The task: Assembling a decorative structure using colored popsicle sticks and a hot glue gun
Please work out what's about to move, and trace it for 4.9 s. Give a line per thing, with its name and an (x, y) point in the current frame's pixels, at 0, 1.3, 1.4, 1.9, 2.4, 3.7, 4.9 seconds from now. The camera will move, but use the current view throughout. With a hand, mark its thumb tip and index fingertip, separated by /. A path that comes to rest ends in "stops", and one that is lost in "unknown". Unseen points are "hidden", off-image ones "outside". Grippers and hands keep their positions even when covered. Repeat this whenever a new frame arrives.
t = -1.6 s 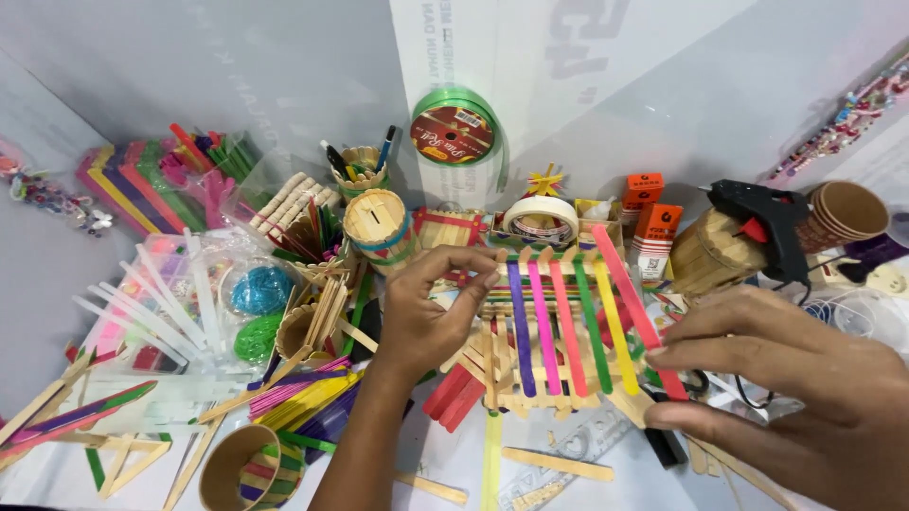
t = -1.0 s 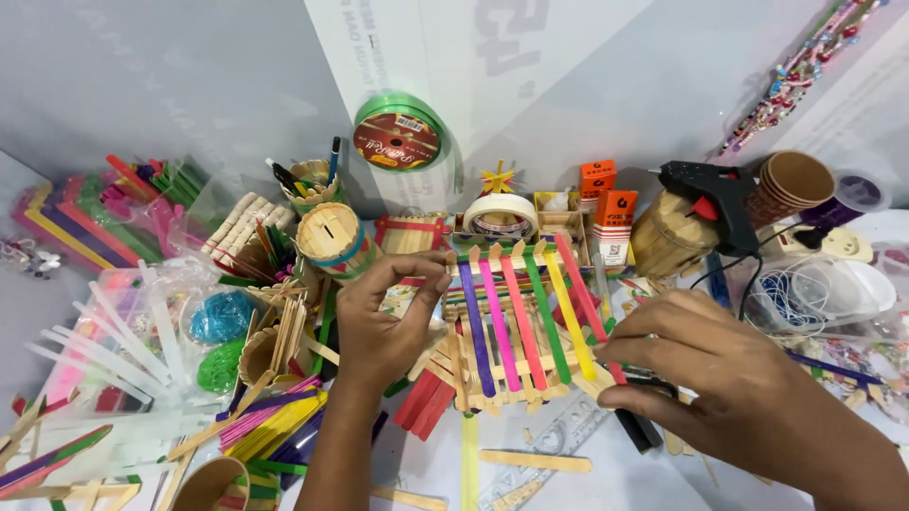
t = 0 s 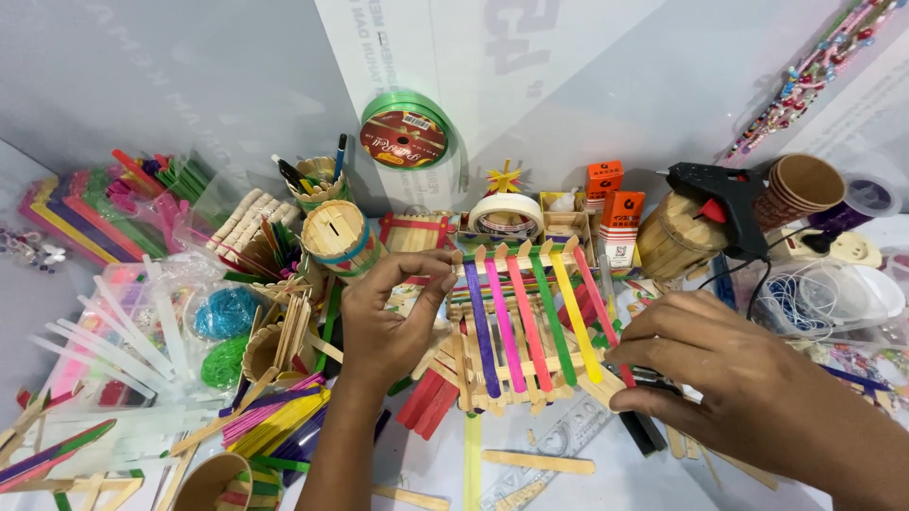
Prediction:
popsicle stick structure with colored slats: (525, 326) (530, 348) (531, 349) (528, 348) (521, 348) stops
left hand: (450, 277)/(445, 274) (552, 255)/(597, 263) (547, 255)/(558, 266) (555, 252)/(564, 269) (548, 260)/(561, 269) (537, 260)/(557, 275) (547, 259)/(575, 274)
right hand: (617, 406)/(614, 372) (604, 411)/(617, 388) (603, 412)/(616, 388) (598, 410)/(612, 374) (587, 406)/(584, 347) (581, 407)/(590, 378) (578, 404)/(588, 379)

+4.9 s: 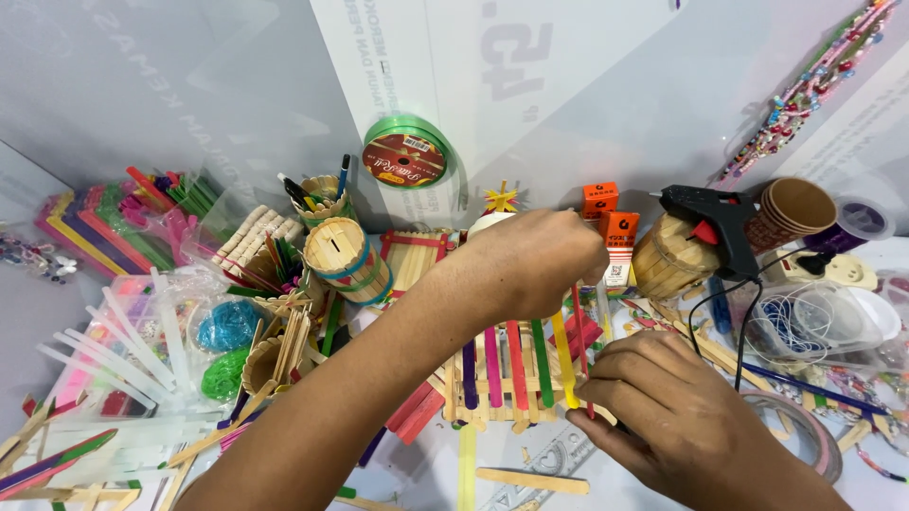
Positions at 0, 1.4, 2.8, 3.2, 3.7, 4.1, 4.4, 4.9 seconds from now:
popsicle stick structure with colored slats: (511, 361) (515, 346) (497, 316) stops
red popsicle stick: (579, 334) (590, 325) (454, 346) (448, 345) (448, 345) (441, 344) (445, 343) (448, 347)
left hand: (540, 274)/(568, 289) (534, 228)/(611, 217) (435, 300)/(439, 280) (446, 312)/(434, 266) (450, 342)/(434, 262) (453, 340)/(436, 263) (445, 337)/(437, 264) (427, 297)/(441, 272)
right hand: (568, 417)/(577, 392) (579, 419)/(590, 391) (447, 433)/(454, 404) (438, 434)/(454, 406) (438, 432)/(459, 400) (424, 429)/(440, 401) (432, 429)/(447, 401) (437, 427)/(452, 403)

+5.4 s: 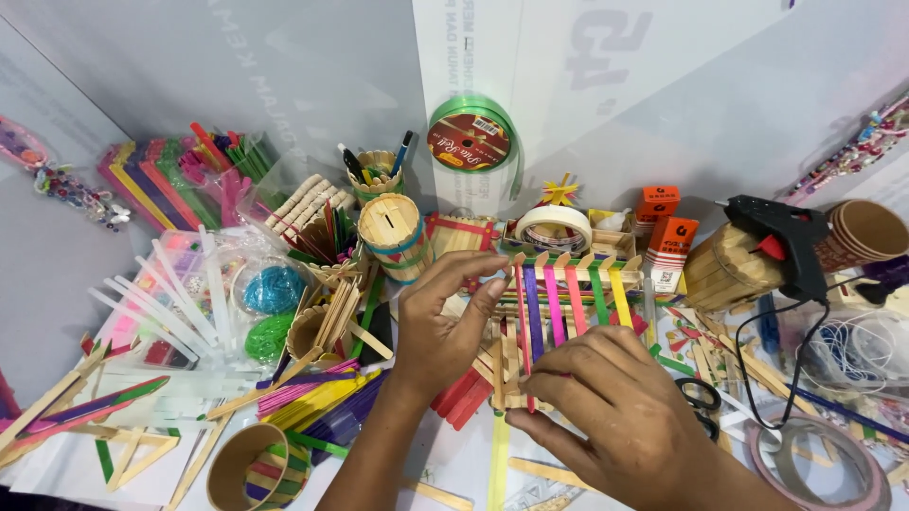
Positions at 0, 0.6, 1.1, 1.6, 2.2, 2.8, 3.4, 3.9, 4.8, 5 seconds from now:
popsicle stick structure with colored slats: (565, 309) (565, 311) (564, 310) (564, 309) (576, 334) (560, 336) (556, 367) (549, 364) (553, 380) (535, 383)
red popsicle stick: (524, 334) (525, 335) (524, 334) (527, 333) (746, 227) (663, 300) (603, 329) (605, 321) (606, 321) (599, 333)
left hand: (499, 281)/(504, 260) (508, 288)/(510, 261) (507, 287)/(508, 260) (506, 289)/(507, 261) (511, 288)/(508, 251) (492, 293)/(492, 267) (482, 363)/(471, 325) (430, 366)/(524, 245) (469, 415)/(555, 266) (454, 413)/(536, 275)
right hand: (504, 418)/(526, 392) (509, 414)/(529, 391) (508, 415)/(528, 385) (512, 412)/(531, 392) (781, 292)/(814, 283) (681, 346)/(687, 340) (631, 372)/(639, 372) (639, 366)/(642, 366) stops

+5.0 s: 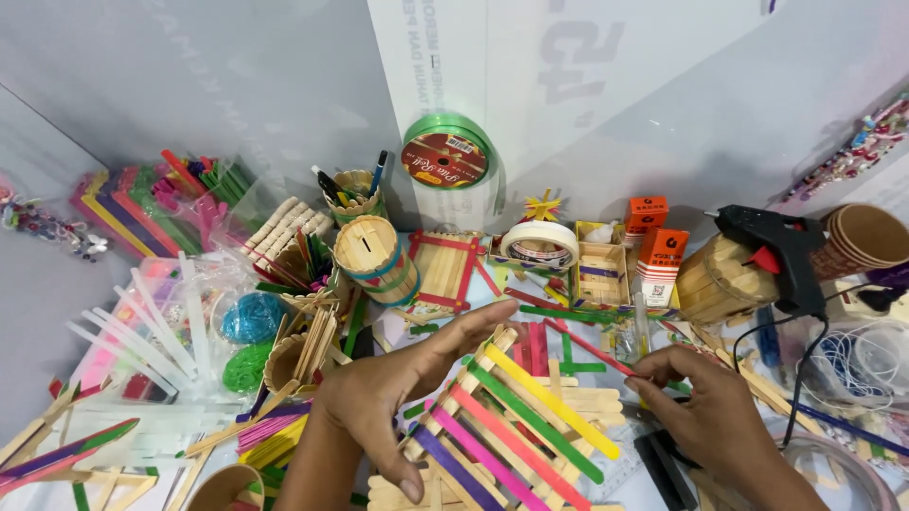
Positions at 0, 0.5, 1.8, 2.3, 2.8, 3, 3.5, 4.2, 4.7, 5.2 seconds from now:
popsicle stick structure with colored slats: (504, 426) (486, 395) (515, 390) (511, 389) (513, 391) (513, 392) (511, 393) stops
red popsicle stick: (589, 348) (570, 346) stops
clear and yellow craft knife: (642, 329) (645, 347) (573, 326) (552, 318) (548, 318) stops
left hand: (411, 469)/(508, 304) (409, 439)/(453, 265) (437, 445)/(482, 275) (430, 438)/(484, 272) (434, 443)/(483, 273) (437, 443)/(481, 275) (435, 447)/(483, 276) stops
right hand: (634, 384)/(636, 380) (656, 369)/(653, 354) (629, 362)/(607, 330) (614, 361)/(595, 324) (612, 363)/(594, 320) (615, 365)/(594, 319) (616, 364)/(593, 321) (618, 371)/(592, 324) stops

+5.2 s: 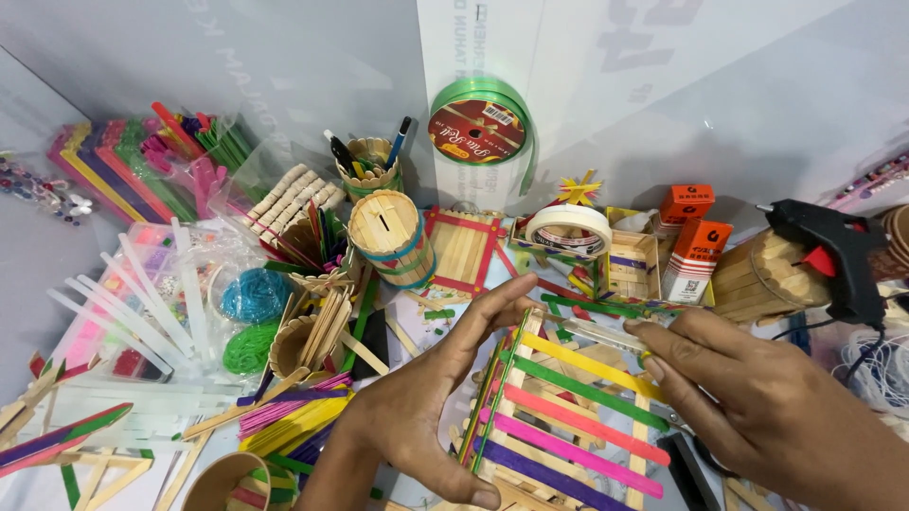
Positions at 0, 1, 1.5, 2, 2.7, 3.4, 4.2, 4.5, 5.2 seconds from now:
popsicle stick structure with colored slats: (565, 420) (556, 429) (483, 423) (461, 400) (518, 416) (560, 439) (569, 442) (573, 441) (589, 437)
clear and yellow craft knife: (611, 336) (659, 329) (652, 347) (647, 341) (655, 342) (627, 358) (612, 354) (610, 352) (609, 347)
left hand: (488, 490)/(532, 272) (442, 480)/(519, 268) (355, 414)/(481, 250) (397, 310)/(464, 233) (449, 287)/(484, 249) (468, 447)/(513, 276) (475, 441)/(522, 284) (477, 430)/(525, 286) (483, 458)/(542, 288)
right hand: (661, 380)/(632, 333) (708, 362)/(680, 331) (702, 374)/(670, 340) (693, 372)/(667, 330) (693, 371)/(657, 312) (675, 386)/(635, 338) (660, 389)/(621, 339) (659, 385)/(620, 334) (653, 371)/(614, 331)

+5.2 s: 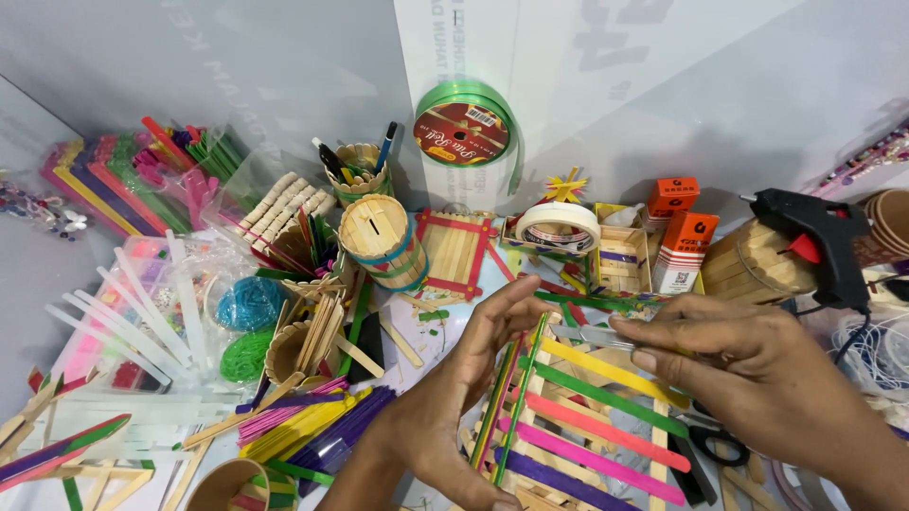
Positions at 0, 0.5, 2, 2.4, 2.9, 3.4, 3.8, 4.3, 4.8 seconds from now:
left hand: (478, 446)/(534, 280) (485, 440)/(533, 275) (502, 480)/(527, 273) (501, 394)/(519, 278) (510, 334)/(520, 281) (486, 386)/(520, 279) (495, 378)/(519, 279) (508, 355)/(519, 280) (516, 371)/(523, 283)
right hand: (646, 358)/(608, 321) (636, 355)/(603, 320) (659, 358)/(623, 309) (657, 357)/(618, 313) (665, 360)/(619, 313) (655, 363)/(620, 313) (661, 363)/(619, 308) (657, 360)/(620, 310) (646, 350)/(617, 317)

